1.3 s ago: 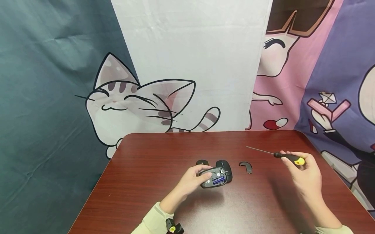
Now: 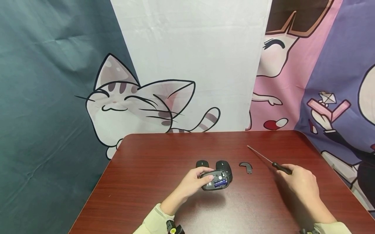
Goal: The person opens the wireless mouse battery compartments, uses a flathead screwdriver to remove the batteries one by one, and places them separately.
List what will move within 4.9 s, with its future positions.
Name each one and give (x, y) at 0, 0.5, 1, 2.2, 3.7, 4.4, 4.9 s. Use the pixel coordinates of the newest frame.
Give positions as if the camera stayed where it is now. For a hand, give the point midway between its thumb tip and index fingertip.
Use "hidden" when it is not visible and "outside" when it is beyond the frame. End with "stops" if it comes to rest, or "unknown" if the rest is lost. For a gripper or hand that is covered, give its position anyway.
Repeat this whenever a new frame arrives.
right hand: (281, 169) (279, 176) (278, 179) (264, 170) (234, 181) (231, 183) (230, 185)

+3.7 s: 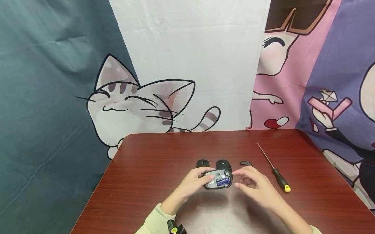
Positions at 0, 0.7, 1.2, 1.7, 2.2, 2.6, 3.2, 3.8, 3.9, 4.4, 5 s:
black wireless mouse: (218, 179) (219, 179) (218, 180) (219, 180) (220, 181) (220, 180) (222, 179) (228, 181) (229, 182) (235, 182) (244, 184)
blue battery: (223, 181) (224, 182) (225, 182) (226, 183) (227, 184) (230, 182) (239, 178) (252, 174) (253, 173) (258, 168) (260, 165)
left hand: (216, 175) (217, 176) (217, 176) (218, 177) (218, 177) (219, 176) (220, 176) (227, 177) (228, 178) (233, 179) (242, 181)
right hand: (234, 180) (231, 182) (230, 184) (230, 186) (232, 185) (236, 183) (246, 179) (258, 175) (259, 174) (265, 169) (267, 166)

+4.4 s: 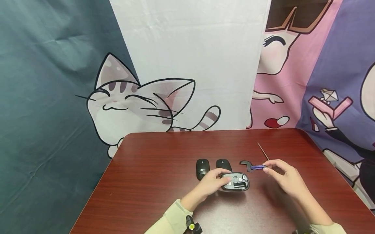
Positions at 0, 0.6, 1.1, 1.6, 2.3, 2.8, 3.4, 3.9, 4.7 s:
black wireless mouse: (235, 181) (243, 183) (247, 183) (250, 183) (254, 180) (256, 180) stops
left hand: (232, 178) (242, 181) (246, 181) (250, 180) (251, 176) (253, 177) (254, 177) (251, 177) (230, 170)
right hand: (265, 168) (267, 165) (267, 164) (267, 163) (265, 164) (266, 167) (266, 166) (263, 163) (243, 161)

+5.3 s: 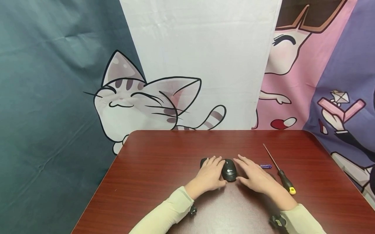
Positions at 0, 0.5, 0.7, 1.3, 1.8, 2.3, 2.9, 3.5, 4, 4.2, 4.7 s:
left hand: (225, 172) (224, 172) (225, 172) (226, 172) (224, 166) (226, 163) (225, 161) (223, 165) stops
right hand: (237, 169) (232, 173) (232, 173) (231, 173) (229, 169) (231, 165) (231, 161) (229, 163) (226, 166) stops

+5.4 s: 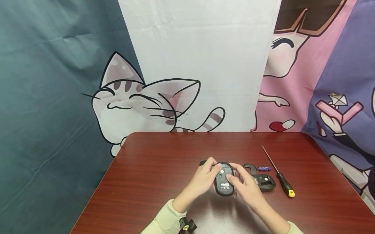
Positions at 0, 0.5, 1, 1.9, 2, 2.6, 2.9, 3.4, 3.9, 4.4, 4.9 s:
black wireless mouse: (224, 179) (224, 178) (226, 176) (227, 177) (227, 177) (226, 178) (226, 179) (225, 180) (221, 181) (216, 181) (214, 182)
curved black battery cover: (229, 168) (229, 167) (231, 165) (230, 166) (230, 166) (229, 167) (229, 167) (230, 162) (231, 159) (227, 162) (225, 165)
left hand: (220, 168) (220, 167) (225, 172) (225, 173) (225, 173) (224, 173) (225, 174) (223, 175) (219, 176) (214, 176) (212, 176)
right hand: (226, 171) (227, 170) (229, 168) (232, 163) (233, 162) (231, 164) (231, 165) (232, 160) (233, 157) (229, 161) (226, 165)

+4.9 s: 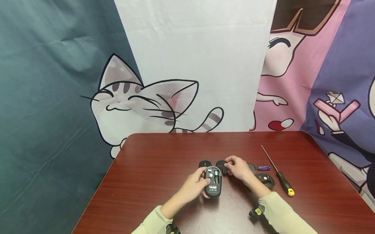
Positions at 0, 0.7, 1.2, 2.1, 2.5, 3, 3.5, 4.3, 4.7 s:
black wireless mouse: (213, 182) (213, 182) (212, 183) (209, 178) (209, 176) (207, 173) (206, 171) stops
left hand: (211, 176) (211, 177) (210, 176) (207, 171) (208, 170) (206, 166) stops
right hand: (225, 165) (226, 165) (226, 166) (239, 161) (249, 162) (262, 166) (274, 169) (284, 175) (284, 179)

